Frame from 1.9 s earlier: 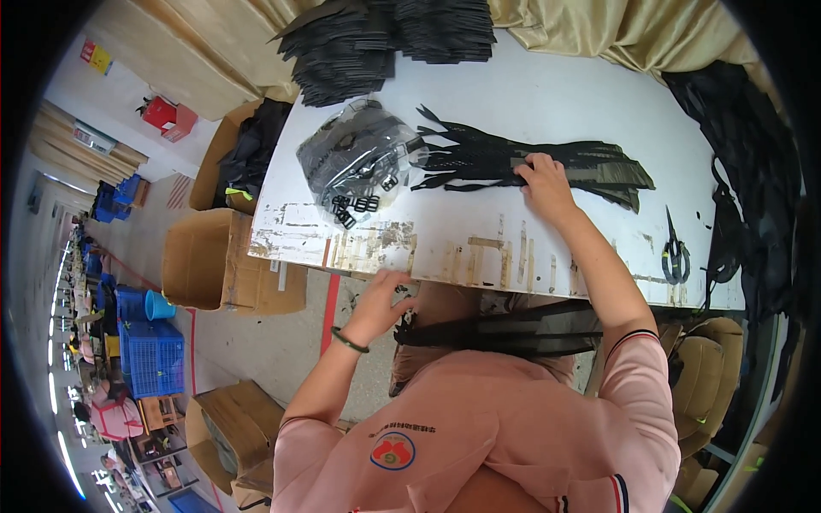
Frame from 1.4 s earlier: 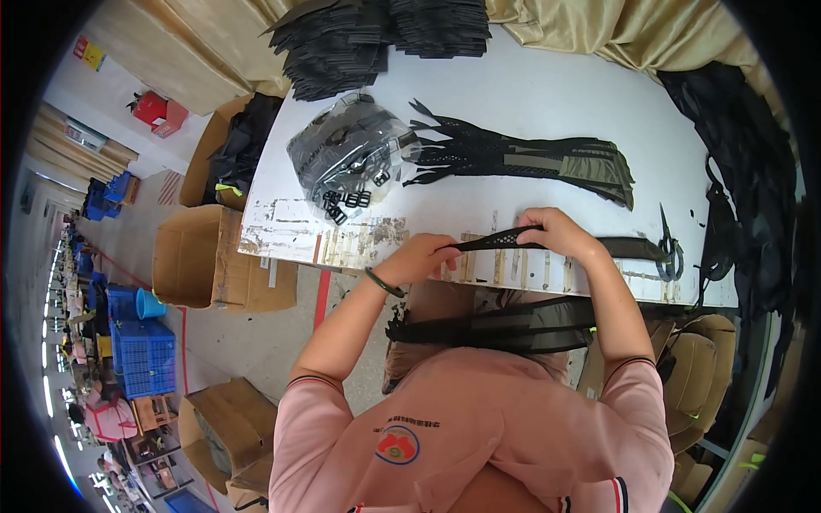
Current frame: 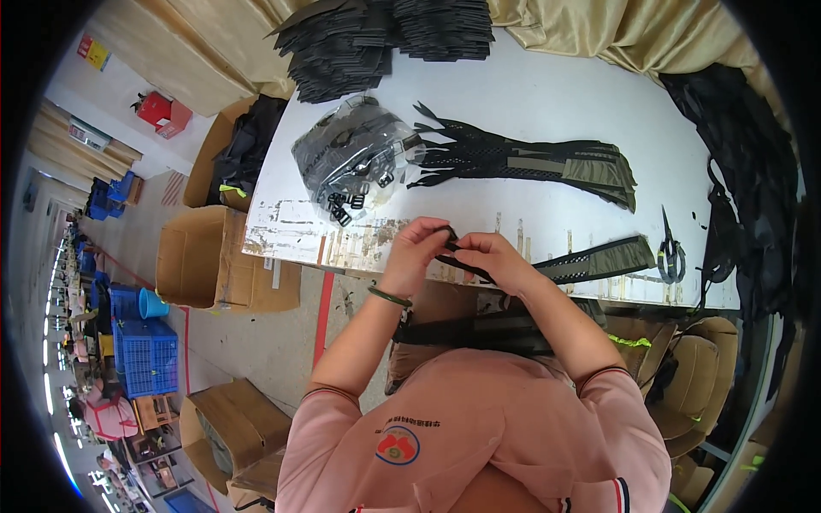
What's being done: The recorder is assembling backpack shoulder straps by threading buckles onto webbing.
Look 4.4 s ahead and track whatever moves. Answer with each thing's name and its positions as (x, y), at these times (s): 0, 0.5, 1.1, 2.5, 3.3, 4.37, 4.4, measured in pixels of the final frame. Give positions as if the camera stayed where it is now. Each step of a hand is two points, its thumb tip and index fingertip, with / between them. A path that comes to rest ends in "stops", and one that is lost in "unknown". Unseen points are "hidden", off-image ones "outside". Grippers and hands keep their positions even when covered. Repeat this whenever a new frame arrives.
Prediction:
black and olive mesh shoulder strap: (559, 269) (565, 267) (566, 267) (568, 262) (561, 249) stops
black plastic buckle: (450, 239) (457, 243) (448, 245) (468, 254) (480, 248) (492, 259) (493, 259)
left hand: (443, 234)/(445, 224) (450, 240)/(453, 235) (437, 240)/(447, 239) (460, 243)/(468, 247) (474, 242)/(473, 242) (499, 290)/(491, 254) (499, 291)/(492, 256)
right hand: (459, 258)/(453, 256) (469, 264)/(465, 261) (482, 253)/(476, 253) (481, 265)/(478, 257) (486, 266)/(492, 252) (494, 264)/(512, 254) (494, 263)/(512, 253)

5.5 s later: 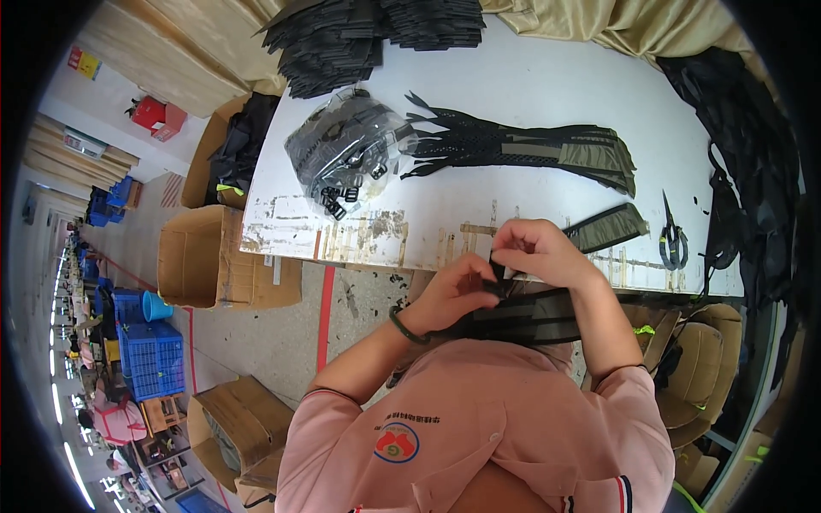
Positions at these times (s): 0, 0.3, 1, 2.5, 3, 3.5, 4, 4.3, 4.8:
black and olive mesh shoulder strap: (572, 239) (515, 312) (489, 320) stops
black plastic buckle: (495, 285) (417, 316) hidden hidden hidden hidden hidden hidden hidden
black and olive mesh shoulder strap: (525, 150) (530, 148) (546, 212) (547, 237) (553, 237) (556, 244) stops
black plastic buckle: hidden hidden hidden (352, 193) (360, 190) (428, 233) (453, 241) (459, 244) (462, 247)
left hand: (488, 302)/(488, 283) (415, 313)/(415, 307) (441, 235)/(442, 230) (363, 200)/(352, 194) (362, 196)/(354, 192) (423, 235)/(425, 232) (440, 235)/(450, 240) (447, 239)/(459, 244) (452, 236)/(457, 243)
right hand: (502, 251)/(497, 244) (529, 172)/(522, 150) (509, 210)/(508, 207) (458, 246)/(457, 240) (458, 242)/(456, 237) (467, 242)/(461, 238) (469, 253)/(462, 252) (472, 252)/(466, 242) (475, 253)/(471, 244)

